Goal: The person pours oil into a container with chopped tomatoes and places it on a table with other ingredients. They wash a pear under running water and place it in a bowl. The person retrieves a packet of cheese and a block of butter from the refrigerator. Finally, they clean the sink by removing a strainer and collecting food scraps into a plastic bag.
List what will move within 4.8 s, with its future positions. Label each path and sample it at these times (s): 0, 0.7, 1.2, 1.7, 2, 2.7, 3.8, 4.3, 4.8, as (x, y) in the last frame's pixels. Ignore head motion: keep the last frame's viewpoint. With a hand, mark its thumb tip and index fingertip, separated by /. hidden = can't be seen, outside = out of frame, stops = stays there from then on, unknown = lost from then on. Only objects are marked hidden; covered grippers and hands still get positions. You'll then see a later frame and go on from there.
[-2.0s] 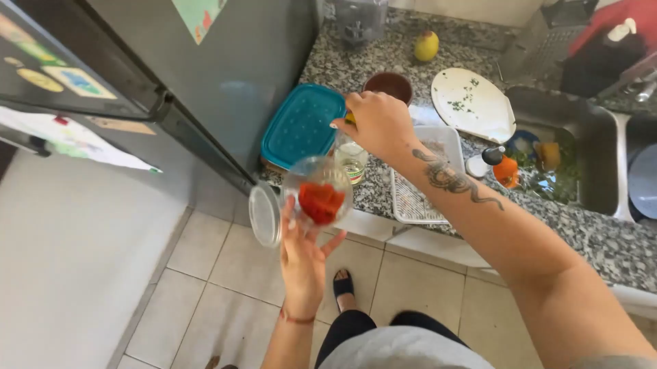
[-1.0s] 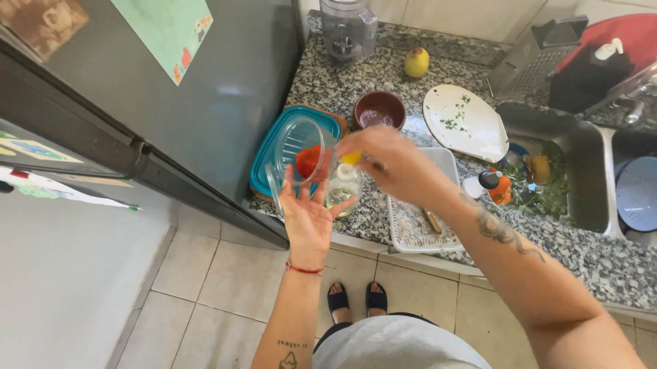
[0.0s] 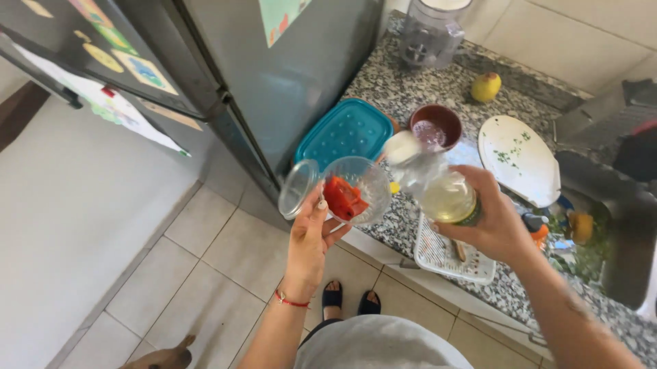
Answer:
round clear container of red pieces: (355, 192) (399, 208) (402, 210) (401, 206) (401, 206) (342, 209) (514, 299) outside outside
round clear plastic lid: (299, 189) (355, 191) (359, 192) (352, 187) (355, 190) (271, 197) (517, 296) outside outside
clear oil bottle: (433, 184) (516, 225) (537, 230) (531, 236) (503, 230) (395, 187) (366, 183) (366, 183) hidden
left hand: (324, 201)/(322, 183) (374, 213)/(377, 194) (377, 215)/(383, 194) (371, 210)/(376, 188) (369, 210)/(376, 190) (306, 220)/(284, 191) (463, 285)/(513, 278) outside outside
right hand: (434, 228)/(454, 164) (513, 252)/(499, 199) (534, 256)/(518, 201) (537, 271)/(531, 204) (511, 275)/(518, 203) (381, 212)/(399, 179) (526, 339)/(533, 313) outside outside

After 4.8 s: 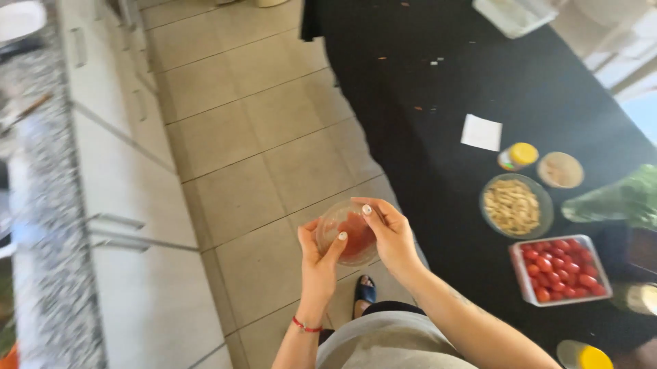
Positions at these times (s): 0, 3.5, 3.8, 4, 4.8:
round clear container of red pieces: (351, 234) hidden hidden (487, 155) (487, 155)
round clear plastic lid: (350, 231) hidden hidden (489, 155) (489, 155)
clear tray of lettuce: hidden outside outside outside (537, 30)
right hand: (364, 207)/(354, 202) (410, 1)/(411, 6) outside outside (459, 143)/(459, 147)

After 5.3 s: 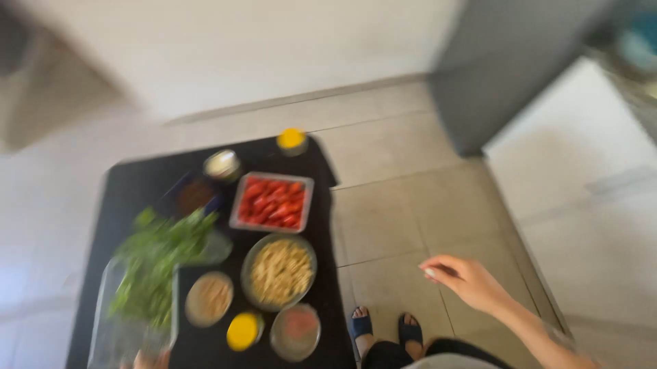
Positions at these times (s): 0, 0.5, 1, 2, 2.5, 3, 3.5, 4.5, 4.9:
left hand: (160, 319)/(143, 316) (409, 263)/(412, 255) (549, 180)/(553, 177) outside outside outside outside outside outside
right hand: (431, 271)/(422, 272) (485, 257)/(476, 256) (655, 188)/(656, 180) outside outside outside outside outside outside

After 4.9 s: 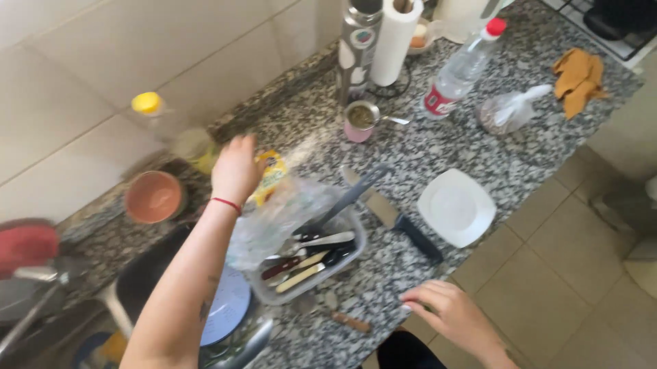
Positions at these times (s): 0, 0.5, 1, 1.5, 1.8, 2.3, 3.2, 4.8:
yellow Natura packet: (267, 174) (273, 154) (347, 217) outside outside outside outside outside
left hand: (260, 159)/(249, 148) (260, 136)/(248, 149) (319, 213)/(312, 228) outside outside outside outside outside
right hand: (409, 306)/(402, 302) (477, 279)/(467, 276) (415, 247)/(398, 200) outside outside outside outside outside

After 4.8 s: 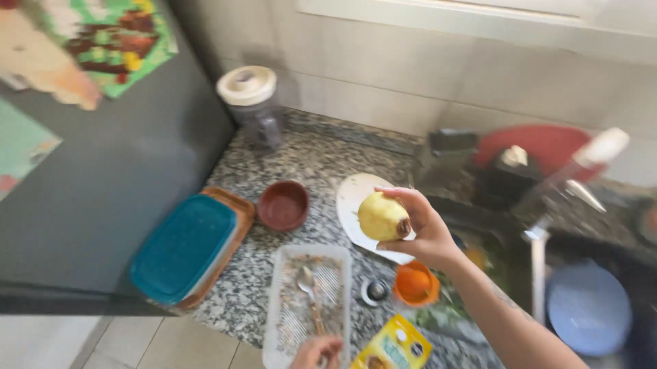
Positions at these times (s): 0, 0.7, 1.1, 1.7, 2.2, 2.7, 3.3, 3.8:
yellow pear: (383, 217) (410, 367) outside (510, 263) (500, 252) (488, 247) (496, 250) (495, 255)
chrome faucet handle: (585, 195) (585, 195) (585, 195) (563, 190) (585, 192) stops
left hand: (333, 355)/(339, 340) outside/(401, 340) outside/(433, 351) (541, 252)/(503, 252) (530, 244)/(501, 242) (505, 240)/(496, 230) (492, 232)/(498, 238) (495, 230)/(498, 244)
right hand: (379, 248)/(386, 195) outside/(436, 332) (577, 267)/(576, 252) (558, 199)/(568, 177) (593, 207)/(637, 179) (512, 232)/(493, 235) (524, 253)/(531, 236) (532, 254)/(526, 243)

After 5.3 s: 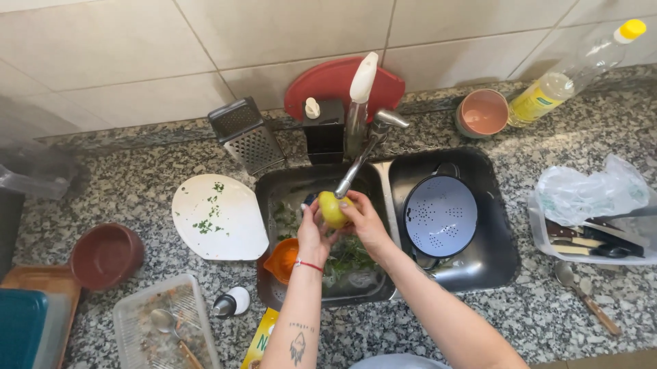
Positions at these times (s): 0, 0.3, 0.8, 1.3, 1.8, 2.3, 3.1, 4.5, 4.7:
yellow pear: (334, 209) (374, 205) (331, 226) (340, 250) (333, 323) (324, 321) (324, 317) (295, 263) (303, 239)
small pink bowl: (483, 112) (483, 112) (483, 112) (482, 112) (341, 218) (327, 221) (333, 213) (335, 216) (338, 212)
left hand: (304, 204)/(319, 199) (343, 180)/(356, 180) (330, 208)/(321, 209) (342, 234)/(338, 228) (341, 306)/(338, 299) (330, 308)/(329, 298) (333, 306)/(331, 295) (283, 247)/(289, 242) (295, 223)/(298, 226)
right hand: (341, 203)/(346, 193) (377, 209)/(386, 190) (413, 168)/(410, 156) (486, 140)/(476, 139) (360, 243)/(345, 241) (331, 211)/(328, 211) (355, 202)/(350, 195) (353, 203)/(344, 206) (353, 211)/(355, 190)

